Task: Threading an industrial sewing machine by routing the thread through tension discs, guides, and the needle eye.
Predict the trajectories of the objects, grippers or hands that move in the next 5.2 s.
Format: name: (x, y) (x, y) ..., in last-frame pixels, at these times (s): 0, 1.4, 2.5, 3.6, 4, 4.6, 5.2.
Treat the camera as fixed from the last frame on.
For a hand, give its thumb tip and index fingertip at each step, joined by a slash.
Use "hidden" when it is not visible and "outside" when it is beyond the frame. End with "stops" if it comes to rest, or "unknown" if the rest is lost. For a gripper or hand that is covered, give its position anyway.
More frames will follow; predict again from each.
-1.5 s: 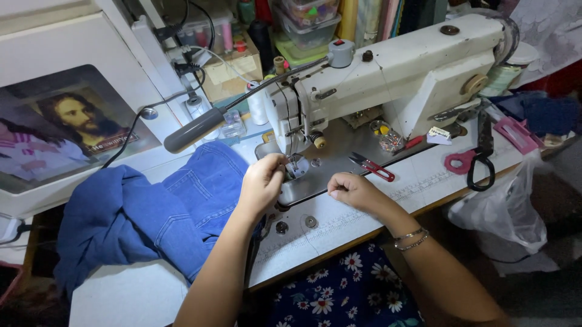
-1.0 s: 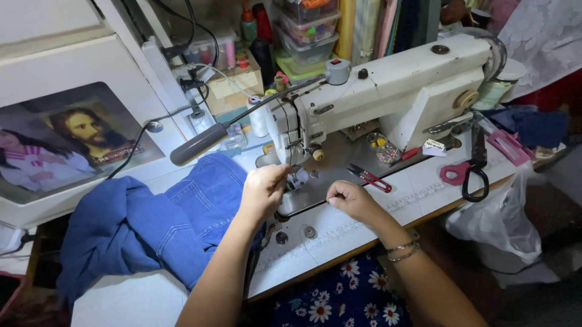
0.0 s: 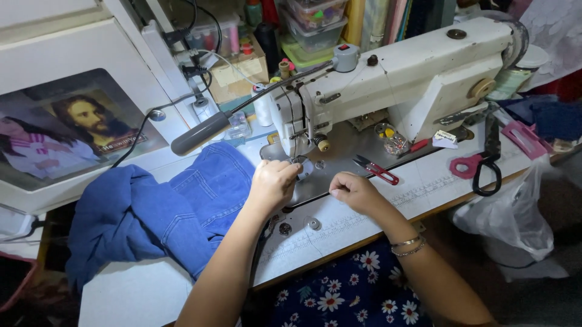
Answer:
thin dark sewing thread: (316, 179) (315, 179) (324, 191) (300, 162) (298, 163) (294, 164) hidden
left hand: (294, 172)/(299, 172) (292, 159)/(302, 155) (299, 182)/(308, 180) (287, 170)/(296, 164) (310, 199)/(309, 204) (289, 170)/(292, 162) (297, 186)/(296, 173)
right hand: (335, 192)/(333, 194) (333, 208)/(333, 209) (338, 212)/(338, 214) (417, 283)/(418, 286) (425, 282)/(429, 285) (459, 302)/(447, 296) (377, 196)/(372, 187)

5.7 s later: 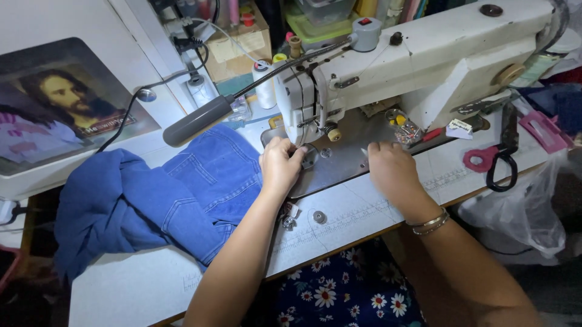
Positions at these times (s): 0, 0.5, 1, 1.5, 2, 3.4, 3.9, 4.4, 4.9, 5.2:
red thread snips: (371, 156) (328, 156) (304, 153) (332, 160) (370, 147) stops
thin dark sewing thread: hidden (297, 153) (295, 152) (296, 153) hidden (421, 50) (391, 17) (415, 27) (421, 31) (412, 43)
left hand: (304, 151)/(297, 152) (293, 154)/(290, 157) (292, 154)/(291, 158) (291, 155)/(291, 158) (293, 155)/(293, 158) (307, 175)/(307, 177) (301, 179)/(306, 181) (303, 180)/(307, 182) (302, 185)/(307, 186) (318, 188)/(315, 190)
right hand: (379, 156)/(377, 153) (326, 161)/(327, 154) (312, 160)/(311, 161) (332, 170)/(331, 153) (326, 160)/(326, 149) (422, 53)/(424, 53) (395, 9)/(411, 20) (435, 7)/(435, 16) (427, 21)/(433, 26) (412, 40)/(411, 38)

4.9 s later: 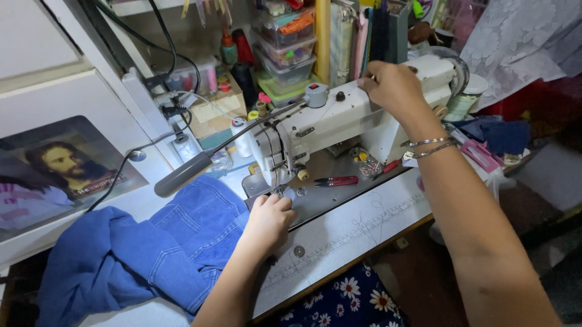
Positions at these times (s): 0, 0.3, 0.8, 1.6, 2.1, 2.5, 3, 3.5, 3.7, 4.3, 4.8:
thin dark sewing thread: (361, 87) (355, 97) (357, 95) (347, 91) (351, 92) (351, 86) (350, 92) (341, 94) (335, 94) (340, 81) (340, 87)
left hand: (283, 222)/(287, 223) (296, 222)/(294, 225) (297, 222)/(297, 227) (284, 274)/(285, 274) (314, 155)/(308, 157) (331, 107)/(332, 104) (337, 90)/(339, 94) (312, 106)/(312, 107) (300, 111)/(301, 111) (319, 112)/(321, 110) (327, 125)/(328, 116)
right hand: (364, 80)/(369, 83) (354, 95)/(353, 93) (355, 89)/(354, 87) (345, 87)/(347, 93) (350, 89)/(351, 88) (351, 89)/(354, 84) (349, 98)/(349, 93) (343, 98)/(342, 95) (340, 94)/(340, 94) (346, 73)/(350, 74) (346, 71)/(351, 74)

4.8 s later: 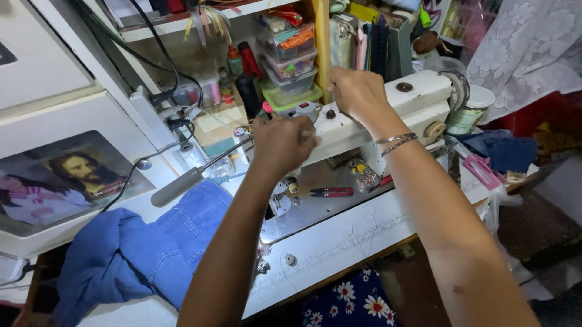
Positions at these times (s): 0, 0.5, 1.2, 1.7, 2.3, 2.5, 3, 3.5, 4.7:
thin dark sewing thread: (325, 104) (338, 103) (335, 139) (350, 122) (312, 109) (312, 106) (318, 107) (335, 106) (304, 108)
left hand: (310, 141)/(311, 132) (313, 129)/(313, 127) (313, 126)/(319, 125) (308, 122)/(314, 122) (301, 103)/(308, 105) (302, 105)/(308, 108) (307, 113)/(311, 114) (311, 116)/(318, 114) (268, 96)/(276, 97)
right hand: (333, 88)/(338, 90) (352, 97)/(358, 94) (353, 147)/(347, 149) (375, 124)/(369, 128) (323, 114)/(323, 109) (318, 107)/(318, 107) (322, 103)/(322, 104) (349, 106)/(354, 107) (327, 108)/(315, 105)

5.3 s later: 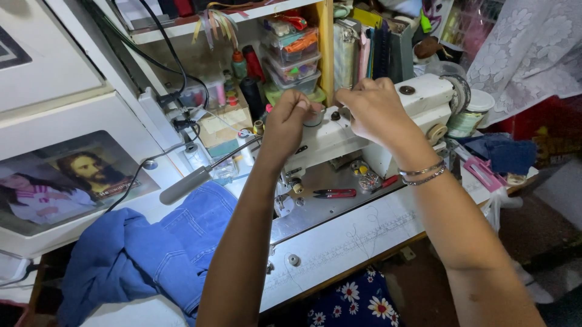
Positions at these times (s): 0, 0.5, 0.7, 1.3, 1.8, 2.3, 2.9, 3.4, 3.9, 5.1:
thin dark sewing thread: (329, 106) (326, 121) (326, 116) (341, 117) (345, 108) (338, 124) (347, 122) (343, 126) (348, 116) (337, 124)
left hand: (305, 103)/(313, 107) (281, 90)/(285, 88) (280, 88)/(284, 86) (321, 114)/(323, 119) (323, 107)/(321, 113) (323, 115)/(323, 115) (324, 115)/(325, 115) (323, 116)/(323, 114) (332, 118)/(332, 117) (311, 126)/(310, 126)
right hand: (356, 112)/(340, 105) (353, 136)/(351, 128) (357, 132)/(353, 133) (352, 119)/(350, 123) (357, 110)/(357, 110) (346, 124)/(345, 129) (366, 128)/(359, 126) (356, 131)/(349, 131) (360, 120)/(357, 120) (358, 132)/(353, 134)

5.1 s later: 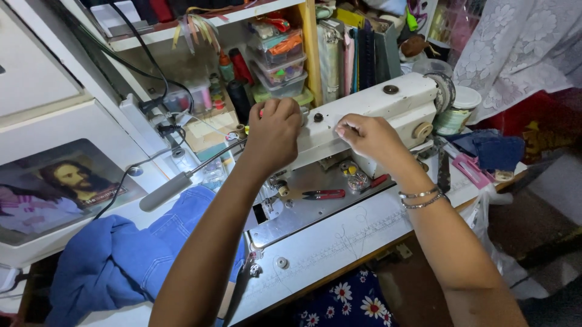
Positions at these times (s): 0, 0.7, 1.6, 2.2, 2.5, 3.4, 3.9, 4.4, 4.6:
thin dark sewing thread: (322, 125) (320, 110) (319, 115) (317, 124) (327, 123) (315, 104) (289, 96) (286, 121) (304, 150)
left hand: (296, 128)/(295, 128) (300, 130)/(303, 128) (302, 130)/(302, 133) (305, 109)/(308, 115) (314, 111)/(318, 119) (304, 111)/(301, 100) (281, 99)/(277, 93) (295, 104)/(299, 99) (316, 135)/(317, 132)
right hand: (343, 133)/(338, 134) (332, 106)/(329, 107) (337, 118)/(335, 121) (325, 132)/(321, 135) (341, 136)/(335, 133) (324, 95)/(325, 95) (298, 93)/(294, 99) (289, 142)/(277, 140) (313, 171)/(298, 167)

